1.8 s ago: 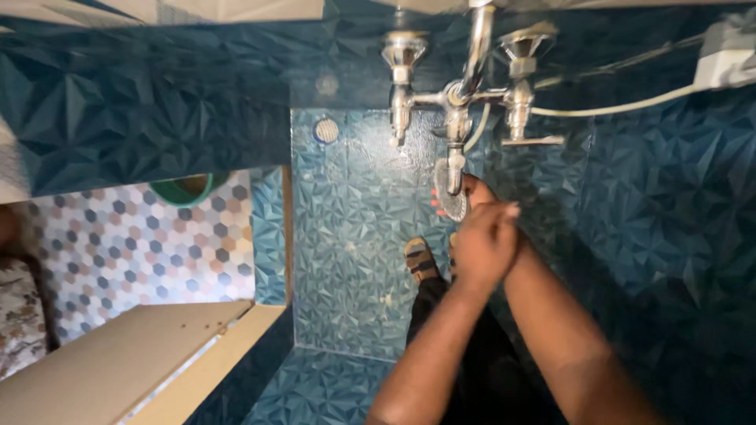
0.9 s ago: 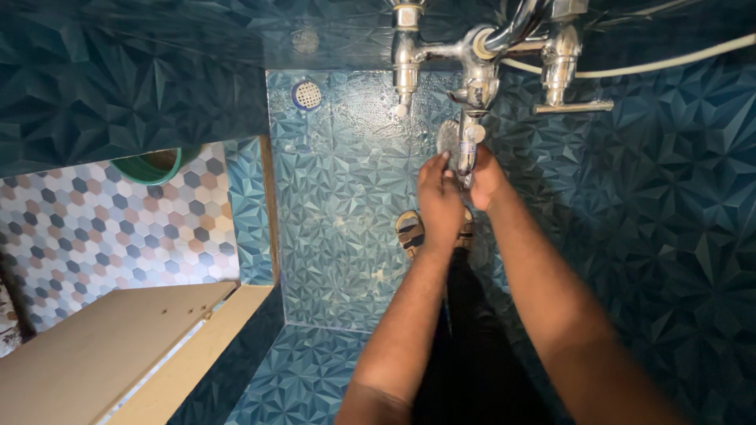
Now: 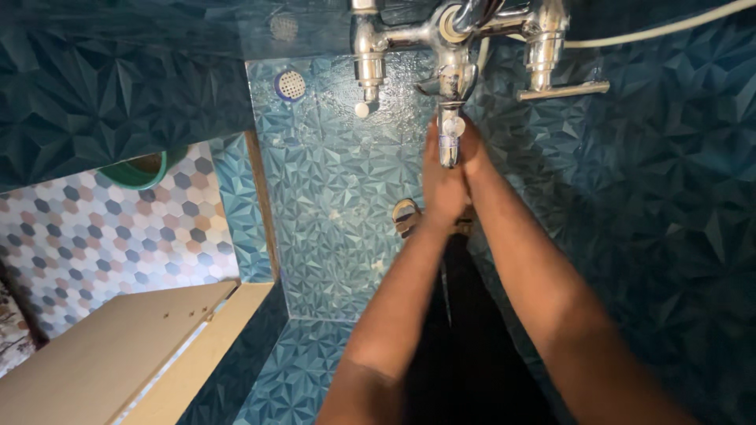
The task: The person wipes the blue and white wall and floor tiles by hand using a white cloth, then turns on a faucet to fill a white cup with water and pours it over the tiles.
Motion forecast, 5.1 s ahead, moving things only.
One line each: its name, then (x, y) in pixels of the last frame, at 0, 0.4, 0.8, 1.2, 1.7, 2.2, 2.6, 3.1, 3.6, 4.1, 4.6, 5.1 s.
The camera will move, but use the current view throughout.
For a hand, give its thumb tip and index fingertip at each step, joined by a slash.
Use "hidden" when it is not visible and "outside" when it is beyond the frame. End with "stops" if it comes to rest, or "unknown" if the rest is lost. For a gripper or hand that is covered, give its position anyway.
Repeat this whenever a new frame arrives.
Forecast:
round perforated metal drain cover: hidden hidden (430, 118) (431, 119) (424, 125) (437, 131) (435, 132) (432, 134) (433, 121) (438, 127) (426, 133) (435, 127)
left hand: (445, 139)/(435, 114) (426, 117)/(430, 97) (416, 117)/(421, 101) (421, 114)/(419, 95) (424, 129)/(421, 115) (427, 126)/(433, 110) (450, 131)/(442, 102) (417, 95)/(425, 127) (440, 136)/(421, 105) (426, 114)/(431, 144) (419, 111)/(422, 89) (420, 113)/(417, 97)
right hand: (443, 122)/(431, 124) (430, 129)/(422, 132) (429, 134)/(421, 133) (434, 134)/(437, 131) (430, 121)/(434, 122) (465, 107)/(439, 107) (460, 111)/(441, 113) (431, 137)/(436, 116) (443, 126)/(441, 122) (446, 119)/(442, 123) (429, 128)/(431, 109) (438, 132)/(433, 125)

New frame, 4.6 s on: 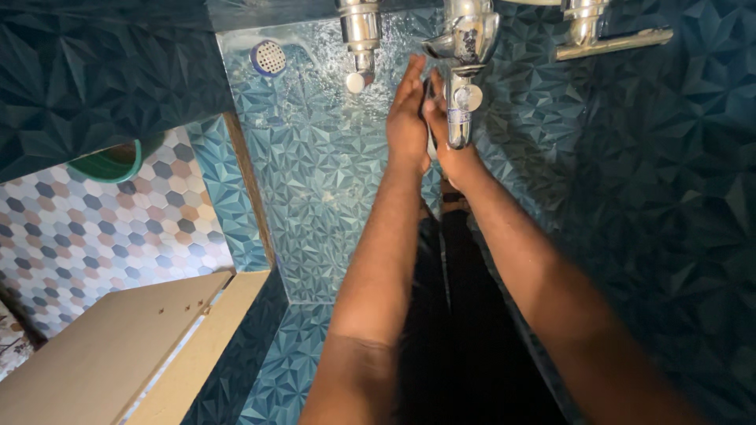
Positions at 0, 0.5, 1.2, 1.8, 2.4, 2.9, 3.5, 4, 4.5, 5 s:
round perforated metal drain cover: (430, 112) (439, 105) (437, 97) (440, 93) (440, 92) (438, 117) (466, 142) (491, 172) (664, 183) (542, 200)
left hand: (422, 87)/(423, 63) (423, 91)/(418, 71) (417, 75)/(419, 50) (428, 113)/(439, 93) (432, 85)/(428, 67) (431, 137)/(427, 106) (434, 136)/(437, 127) (469, 181)/(468, 163) (424, 112)/(437, 117) (436, 103)/(446, 107)
right hand: (434, 107)/(435, 85) (443, 110)/(437, 102) (436, 140)/(428, 146) (444, 112)/(444, 99) (456, 102)/(440, 89) (427, 96)/(432, 104) (450, 139)/(460, 124) (485, 177)/(488, 169) (687, 197)/(689, 188) (571, 205)/(569, 188)

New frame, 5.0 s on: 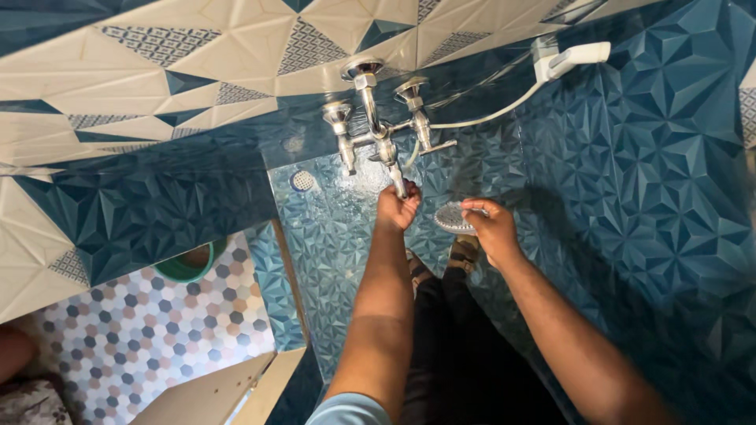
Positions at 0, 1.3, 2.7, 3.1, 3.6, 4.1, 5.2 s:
round perforated metal drain cover: (457, 217) (543, 213) outside outside hidden hidden hidden
left hand: (399, 182)/(405, 183) (450, 155)/(452, 140) (441, 202)/(434, 186) outside unknown
right hand: (465, 214)/(463, 206) (537, 222)/(544, 205) outside outside unknown

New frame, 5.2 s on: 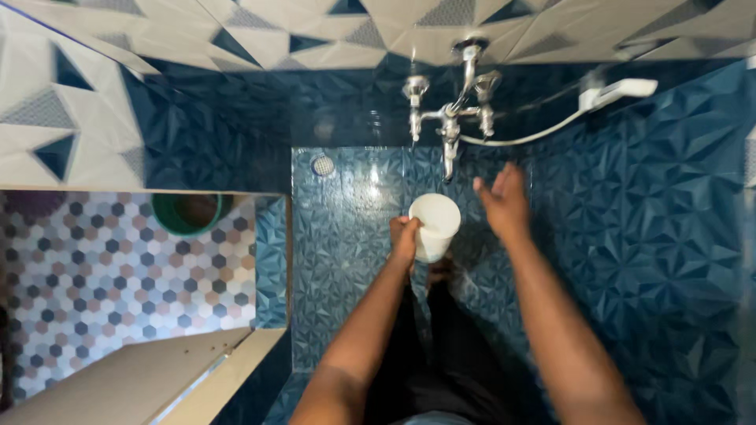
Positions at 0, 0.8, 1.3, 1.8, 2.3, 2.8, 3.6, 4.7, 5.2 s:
white plastic cup: (433, 226) (441, 190) (444, 181) (453, 186) (454, 186) (445, 193) (458, 199) (450, 191) (452, 191)
left hand: (419, 223)/(411, 219) (426, 195)/(420, 180) (429, 174)/(423, 165) (448, 175)/(442, 172) (452, 168)/(443, 165) (428, 201)/(424, 195) (361, 288)/(358, 284) (465, 160)/(456, 152) (469, 173)/(460, 161)
right hand: (475, 180)/(504, 159) (455, 184)/(454, 180) (444, 206)/(438, 191) (444, 209)/(439, 198) (446, 212)/(440, 206) (454, 219)/(444, 213) (463, 216)/(453, 210) (448, 217)/(442, 216) (445, 209)/(442, 211)

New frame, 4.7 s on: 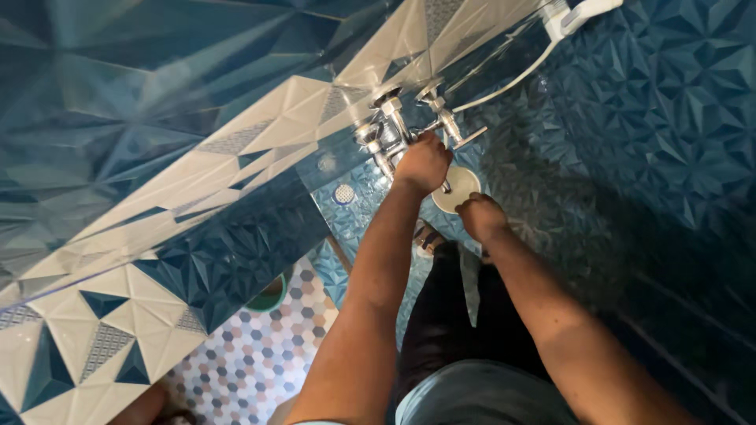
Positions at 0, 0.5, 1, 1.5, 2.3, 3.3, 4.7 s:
left hand: (450, 169)/(439, 163) (462, 176)/(448, 167) (465, 183)/(452, 178) (467, 182)/(452, 178) (429, 185)/(422, 177) (435, 174)/(427, 165) (443, 176)/(438, 165)
right hand: (468, 216)/(462, 216) (462, 208)/(461, 210) (462, 204)/(457, 200) (462, 202)/(459, 189) (460, 211)/(453, 209) (454, 212)/(449, 210) (449, 209)/(444, 205)

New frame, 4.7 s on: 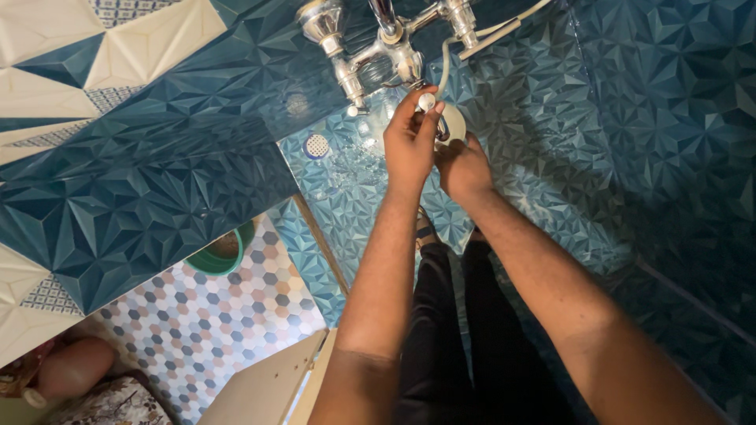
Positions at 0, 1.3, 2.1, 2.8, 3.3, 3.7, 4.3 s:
left hand: (441, 106)/(435, 88) (334, 108)/(367, 119) (334, 108)/(371, 121) (332, 108)/(372, 121) (345, 125)/(359, 122) (345, 107)/(336, 98) (404, 102)/(378, 73)

